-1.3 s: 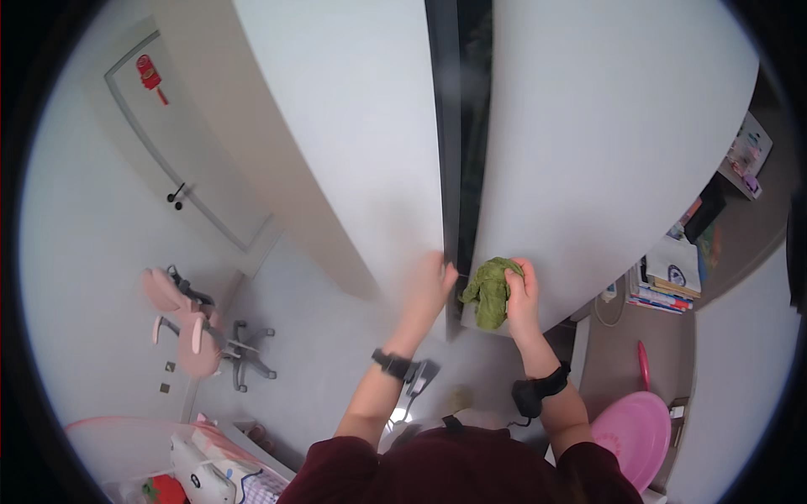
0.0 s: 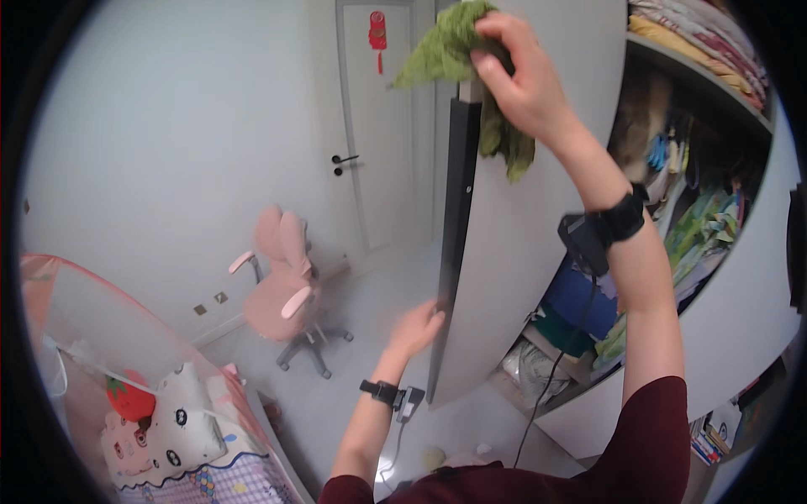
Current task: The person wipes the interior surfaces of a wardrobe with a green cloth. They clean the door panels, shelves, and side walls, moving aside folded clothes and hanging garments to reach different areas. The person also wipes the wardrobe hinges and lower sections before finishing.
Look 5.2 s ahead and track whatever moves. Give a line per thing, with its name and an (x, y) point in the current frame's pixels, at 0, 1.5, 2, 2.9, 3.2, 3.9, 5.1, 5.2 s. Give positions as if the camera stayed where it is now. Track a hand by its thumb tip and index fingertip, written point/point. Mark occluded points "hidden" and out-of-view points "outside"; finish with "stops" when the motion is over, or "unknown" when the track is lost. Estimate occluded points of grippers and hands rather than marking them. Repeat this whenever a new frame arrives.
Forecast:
green cloth: (473, 69) (483, 348) (530, 318) (550, 271) (576, 200) (485, 98) outside outside
white wardrobe door with black handle: (530, 208) (532, 69) stops
left hand: (439, 314)/(439, 300) (460, 346)/(467, 335) (521, 313)/(508, 286) (517, 265)/(513, 256) (534, 171)/(532, 180) (490, 95)/(490, 56) (514, 12)/outside (520, 13)/outside
right hand: (478, 56)/(473, 32) (498, 305)/(482, 316) (557, 323)/(525, 320) (565, 270)/(557, 248) (595, 157)/(610, 143) (451, 125)/(447, 68) outside outside

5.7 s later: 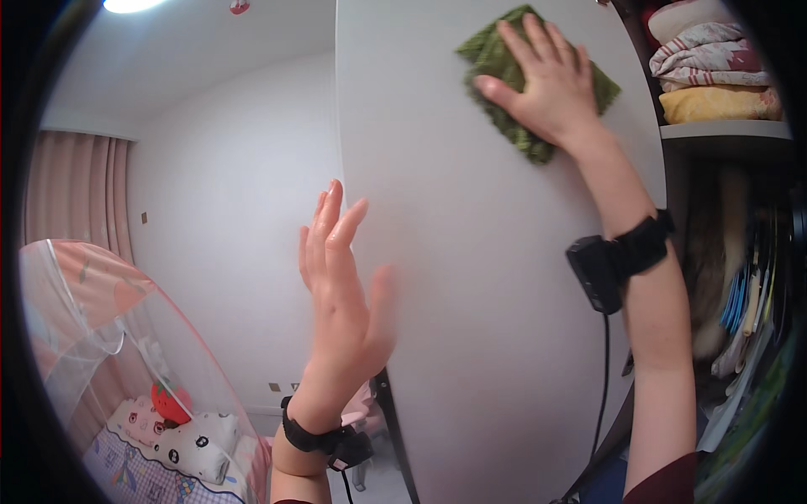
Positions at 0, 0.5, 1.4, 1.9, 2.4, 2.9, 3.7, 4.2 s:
green cloth: (536, 84) (402, 153) (398, 127) (635, 221) (418, 337) (624, 336) (423, 429) (600, 411)
left hand: (382, 272)/(360, 203) (373, 259)/(329, 195) (385, 268)/(346, 201) unknown
right hand: (481, 84)/(506, 22) (365, 170)/(350, 114) (355, 155)/(356, 87) (614, 209)/(648, 163) (369, 382)/(355, 326) (606, 335)/(645, 295) (393, 448)/(379, 419) (573, 423)/(615, 395)

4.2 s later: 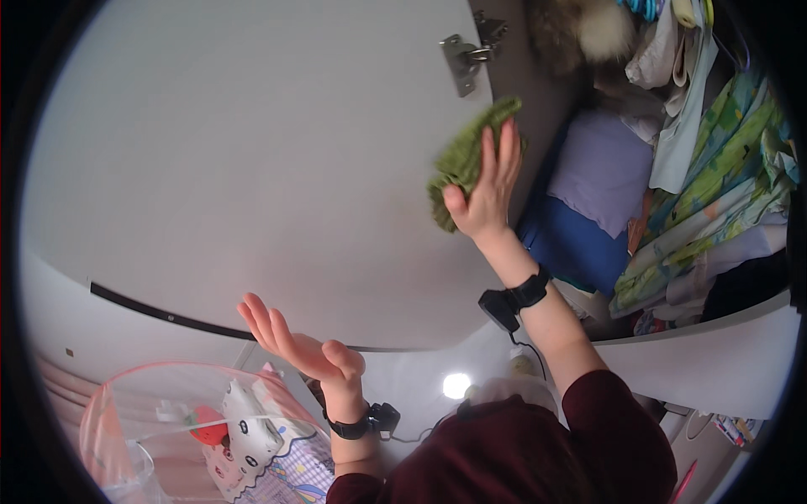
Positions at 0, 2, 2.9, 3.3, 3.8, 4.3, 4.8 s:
green cloth: (473, 157) (311, 285) (441, 223) (431, 222) (432, 232) (429, 219) (393, 177)
left hand: (327, 339)/(266, 303) (322, 371)/(285, 362) unknown
right hand: (442, 188)/(486, 129) (294, 341)/(270, 315) (445, 237)/(429, 207) (437, 235)/(415, 202) (435, 234)/(412, 202) (434, 233)/(413, 200) (367, 195)/(384, 127)

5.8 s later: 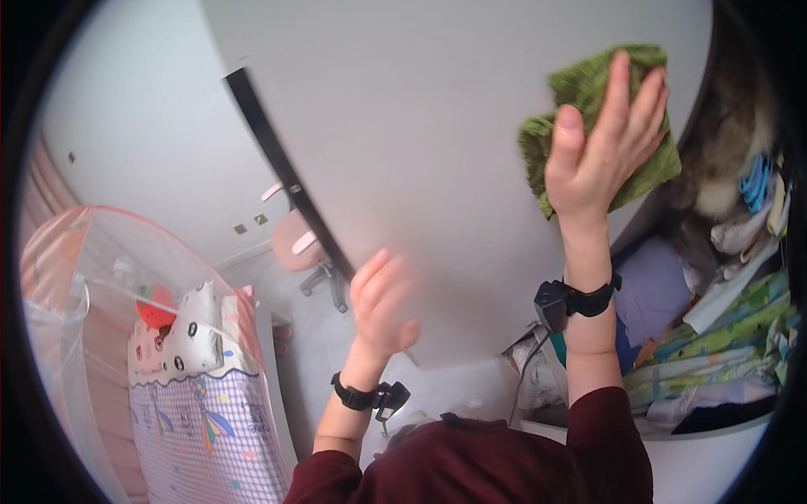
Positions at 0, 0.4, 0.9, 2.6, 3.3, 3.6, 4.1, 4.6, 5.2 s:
green cloth: (599, 126) (383, 219) (632, 109) (397, 255) (530, 281) (547, 292) (420, 313) (525, 312) (544, 292)
left hand: (417, 319)/(401, 275) (360, 279)/(318, 272) (478, 282)/(466, 227) (316, 338)/(311, 308) (400, 341)/(378, 329) (400, 357)/(384, 344) (383, 355)/(369, 338) (409, 356)/(394, 340) (439, 366)/(425, 347)
right hand: (547, 104)/(607, 51) (347, 246)/(296, 224) (582, 87)/(613, 28) (370, 275)/(349, 250) (520, 272)/(531, 259) (544, 283)/(568, 276) (395, 324)/(387, 324) (514, 302)/(537, 298) (520, 284)/(540, 276)

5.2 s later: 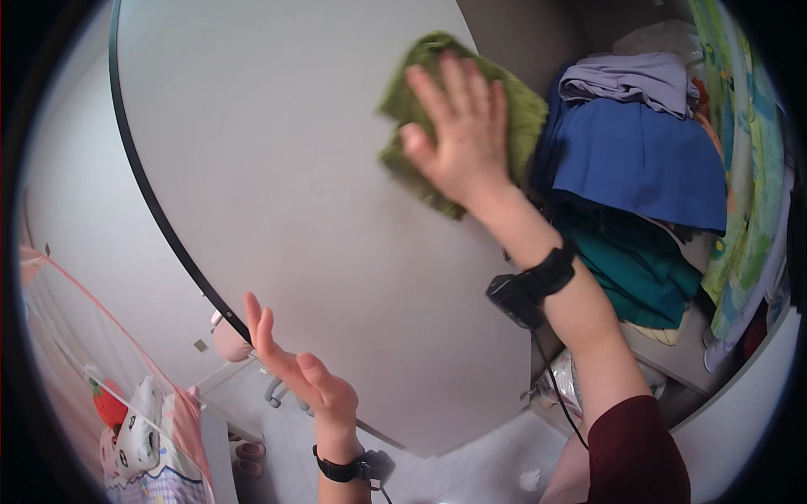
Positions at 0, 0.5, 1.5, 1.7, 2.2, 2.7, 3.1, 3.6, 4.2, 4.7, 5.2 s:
green cloth: (460, 122) (480, 206) (488, 259) (480, 274) (362, 390) (493, 322) (359, 386) (463, 341) (508, 394) (390, 392) (432, 452)
left hand: (300, 351)/(263, 307) (287, 385)/(253, 348) (335, 399)/(303, 356) (343, 392)/(300, 342) (344, 417)/(304, 381) (325, 447)/(300, 420) (330, 452)/(307, 423) (369, 455)/(341, 427) (410, 459)/(389, 432) (356, 457)/(330, 431) (370, 462)/(352, 445)
right hand: (409, 132)/(414, 77) (460, 201)/(477, 150) (456, 277)/(472, 229) (451, 287)/(472, 242) (350, 397)/(321, 390) (487, 313)/(510, 282) (330, 409)/(313, 394) (438, 345)/(465, 313) (504, 390)/(530, 378) (376, 415)/(353, 410) (426, 453)/(408, 455)

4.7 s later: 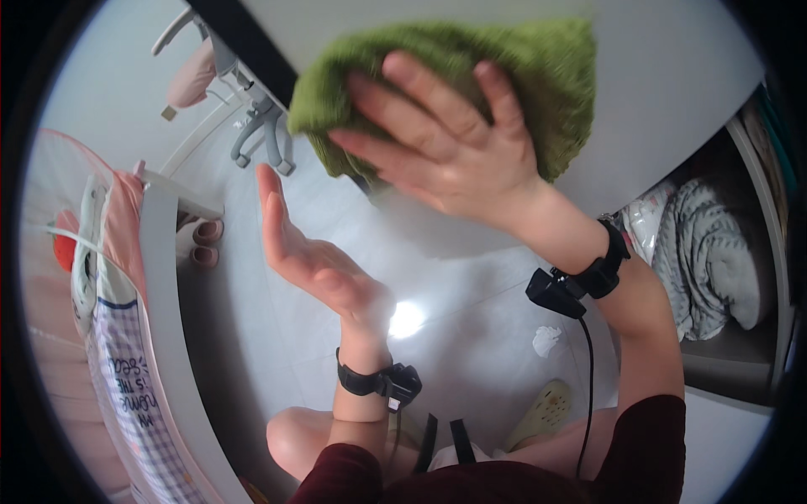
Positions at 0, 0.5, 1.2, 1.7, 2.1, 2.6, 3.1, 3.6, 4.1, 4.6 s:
green cloth: (448, 101) (442, 253) (571, 111) (523, 235) (611, 158) (618, 133) (619, 196) (606, 228) (599, 264) (606, 319)
left hand: (317, 275)/(263, 187) (352, 272)/(321, 224) (396, 270)/(359, 209) (382, 267)/(344, 208) (391, 290)/(335, 230) (416, 277)/(354, 206) (404, 288)/(345, 220) unknown
right hand: (391, 157)/(336, 129) (433, 253)/(406, 250) (526, 95)/(612, 36) (512, 238)/(545, 234) (591, 139)/(650, 144) (559, 129)/(619, 92) (630, 189)/(645, 186) (602, 233)/(620, 213) (578, 244)/(586, 227) (589, 320)/(600, 301)

